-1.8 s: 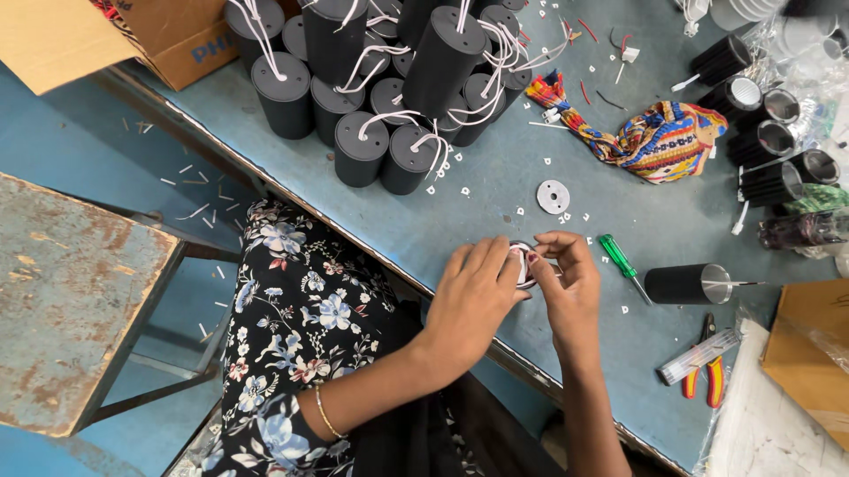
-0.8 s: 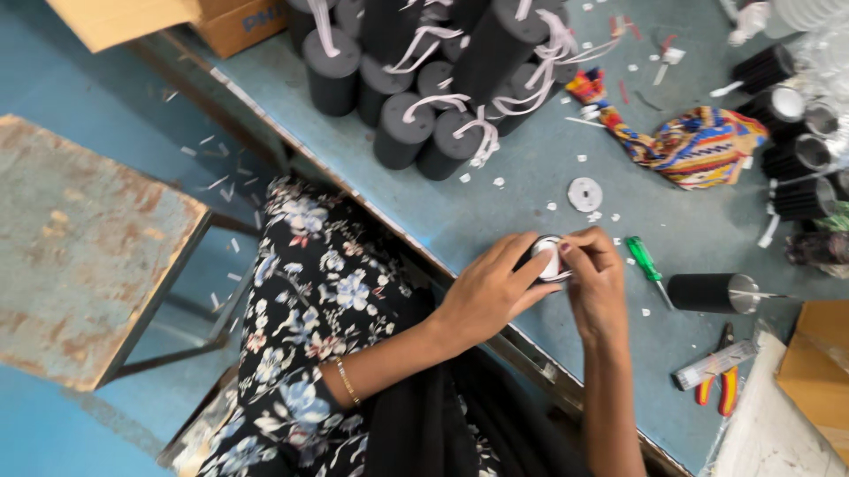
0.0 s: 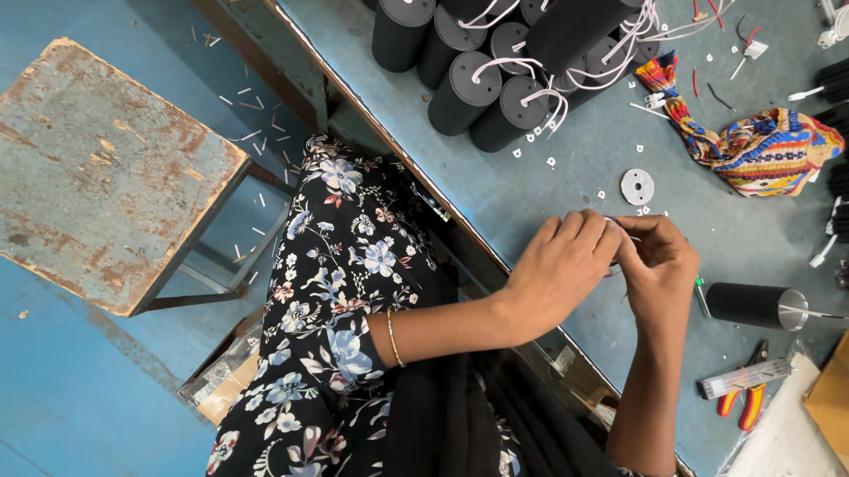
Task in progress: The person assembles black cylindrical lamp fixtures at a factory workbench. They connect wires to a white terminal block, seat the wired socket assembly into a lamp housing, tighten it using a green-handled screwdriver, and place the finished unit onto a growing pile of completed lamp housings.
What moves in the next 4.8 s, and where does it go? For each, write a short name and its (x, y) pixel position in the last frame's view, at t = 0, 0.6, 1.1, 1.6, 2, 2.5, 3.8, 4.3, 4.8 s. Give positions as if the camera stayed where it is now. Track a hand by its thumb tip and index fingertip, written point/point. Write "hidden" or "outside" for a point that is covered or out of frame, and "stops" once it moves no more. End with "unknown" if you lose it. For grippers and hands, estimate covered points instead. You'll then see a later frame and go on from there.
black cylindrical lamp housing with white wired insert: (608, 246) (607, 253) (597, 243) (598, 242) (598, 246) (576, 245) (588, 244) stops
left hand: (598, 266)/(602, 231) (610, 271)/(612, 231) (603, 234)/(616, 217) (618, 230)/(606, 222) (610, 233)/(603, 221) (577, 240)/(583, 216) (585, 242)/(598, 222) (584, 246)/(592, 227) (587, 247)/(603, 223)
right hand: (617, 230)/(619, 221) (620, 234)/(622, 228) (623, 236)/(623, 236) (628, 234)/(616, 239) (624, 237)/(621, 238) (616, 243)/(610, 231) (611, 261)/(614, 234) stops

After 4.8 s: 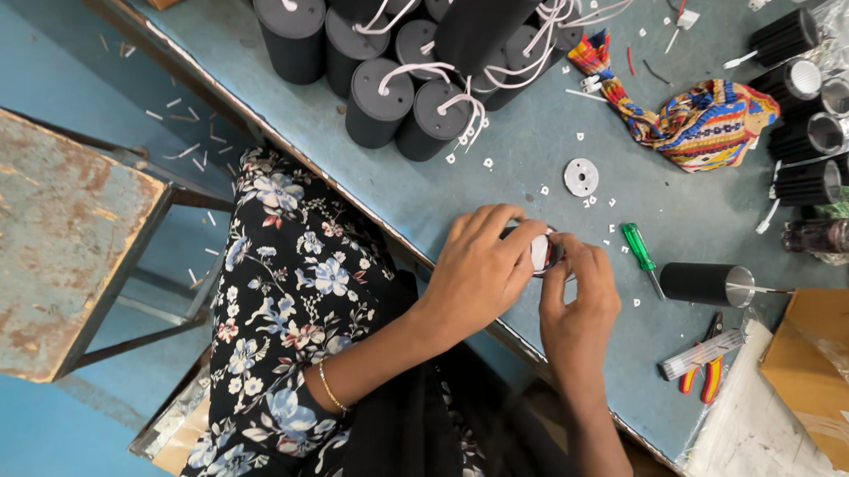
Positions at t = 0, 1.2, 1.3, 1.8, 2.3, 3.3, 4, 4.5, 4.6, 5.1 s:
green-handled screwdriver: (642, 257) (651, 239) (651, 239) (631, 247) (658, 253) (642, 247) (642, 248) (636, 251) (636, 251) (630, 255)
left hand: (528, 254)/(541, 228) (553, 285)/(548, 228) (554, 286)/(549, 229) (553, 283)/(547, 230) (551, 284)/(544, 230) (554, 286)/(547, 232) stops
right hand: (558, 260)/(557, 236) (678, 243)/(708, 233) (675, 243)/(707, 234) (645, 249)/(674, 249) (792, 262)/(719, 278) (752, 239)/(694, 260) (740, 255)/(700, 290) (717, 262)/(695, 291) (714, 263)/(696, 290) (700, 275)/(691, 297)

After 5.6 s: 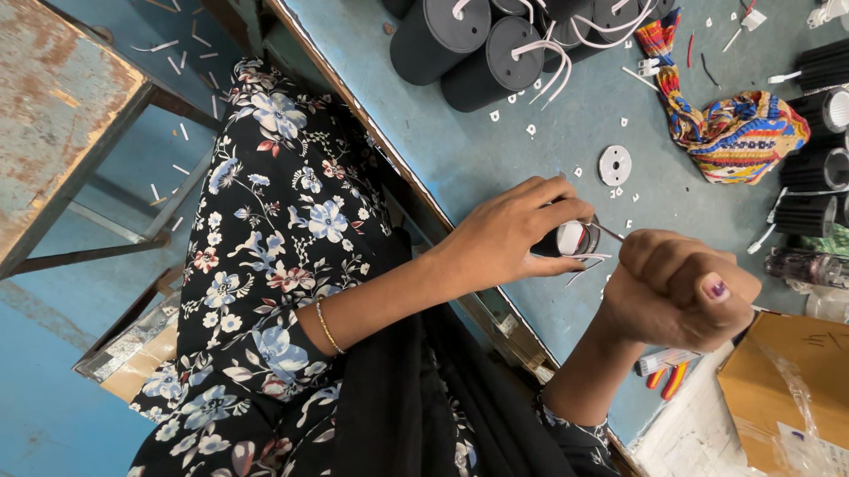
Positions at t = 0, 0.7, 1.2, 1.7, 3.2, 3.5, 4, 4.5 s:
black cylindrical lamp housing with white wired insert: (566, 237) (567, 237) (567, 236) (557, 231) (577, 223) (585, 223) (555, 227) (553, 229)
green-handled screwdriver: (643, 252) (650, 251) (640, 244) hidden hidden hidden (616, 228) (697, 272)
left hand: (578, 273)/(585, 220) (578, 270)/(585, 217) (578, 273)/(585, 218) (561, 220)/(571, 207) (580, 214)/(581, 196) (588, 213)/(587, 194) (558, 210)/(567, 199) (563, 216)/(574, 199)
right hand: (713, 283)/(696, 302) (732, 281)/(716, 298) (709, 264)/(686, 287) (652, 203)/(636, 214) (596, 214)/(599, 209) (594, 214)/(591, 207) (607, 216)/(630, 202) (736, 282)/(767, 277)

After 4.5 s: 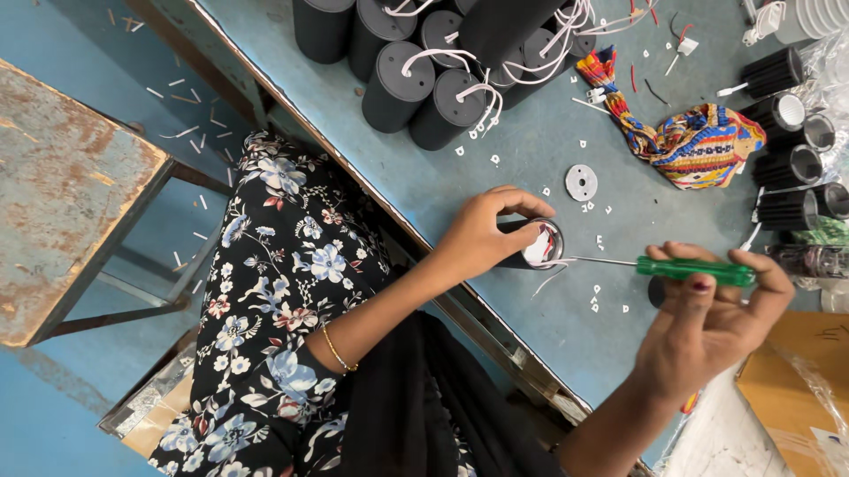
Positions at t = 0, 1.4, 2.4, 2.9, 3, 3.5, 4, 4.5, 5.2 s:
black cylindrical lamp housing with white wired insert: (531, 244) (536, 247) (541, 252) (541, 251) (541, 249) (550, 241) (555, 239) (554, 240) (547, 240)
green-handled screwdriver: (666, 268) (582, 254) (584, 267) (581, 261) (582, 260) (583, 257) (581, 257) (578, 250) (561, 276)
left hand: (537, 230)/(546, 215) (543, 244)/(549, 225) (543, 261)/(559, 232) (544, 255)/(560, 229) (545, 245)/(562, 221) (553, 230)/(552, 221) (561, 227)/(556, 216) (558, 228)/(555, 220) (552, 230)/(555, 216)
right hand: (700, 272)/(731, 264) (563, 234)/(570, 233) (568, 251)/(571, 250) (566, 250)/(573, 242) (567, 247)/(573, 239) (572, 239)/(576, 235) (577, 239)/(580, 230) (574, 230)/(575, 229) (573, 230)/(577, 230)

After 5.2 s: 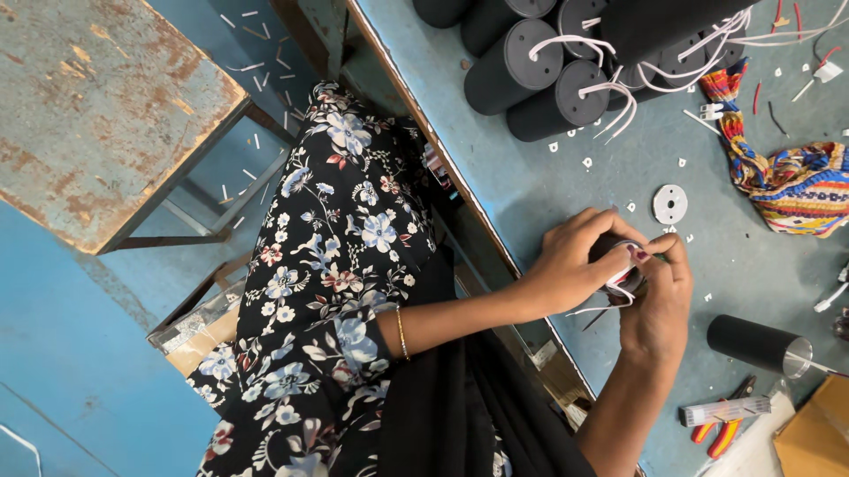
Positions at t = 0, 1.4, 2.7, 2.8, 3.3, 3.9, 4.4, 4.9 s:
green-handled screwdriver: (620, 298) (612, 303) (709, 281) (708, 279) (707, 282) (707, 278) (703, 278) (697, 286)
left hand: (629, 253)/(634, 238) (612, 278)/(621, 251) (604, 280)/(608, 259) (601, 280)/(608, 263) (602, 277)/(607, 264) (604, 281)/(607, 267) (620, 299)/(618, 255) (603, 300)/(613, 256)
right hand: (644, 254)/(649, 255) (627, 258)/(634, 258) outside/(789, 316) outside/(781, 319) (841, 313)/(769, 326) (846, 300)/(773, 322) (825, 304)/(771, 323) (824, 315)/(754, 328)

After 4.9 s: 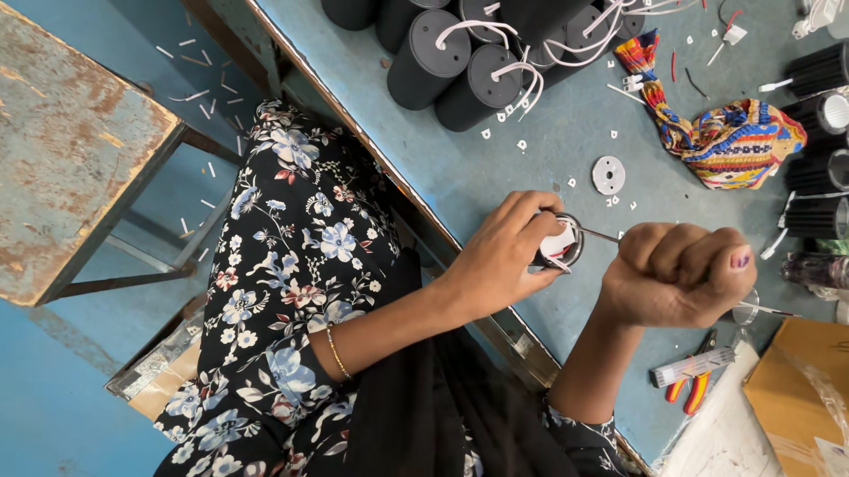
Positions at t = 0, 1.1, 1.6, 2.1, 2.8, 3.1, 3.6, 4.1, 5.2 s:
green-handled screwdriver: (639, 246) (637, 255) (650, 242) (602, 247) (600, 257) (661, 261) (655, 250) (648, 241) (633, 242)
left hand: (556, 275)/(558, 229) (556, 273)/(556, 233) (557, 275)/(558, 235) (560, 272)/(560, 231) (555, 278)/(564, 231) (556, 277)/(564, 232) (556, 278)/(564, 231) (558, 277)/(562, 230) (556, 270)/(578, 224)
right hand: (750, 255)/(696, 278) (724, 279)/(688, 296) (618, 215)/(618, 199) (586, 230)/(578, 218) (602, 233)/(591, 210) (822, 258)/(741, 306) (802, 244)/(717, 292) (767, 223)/(708, 274) (723, 225)/(690, 269)

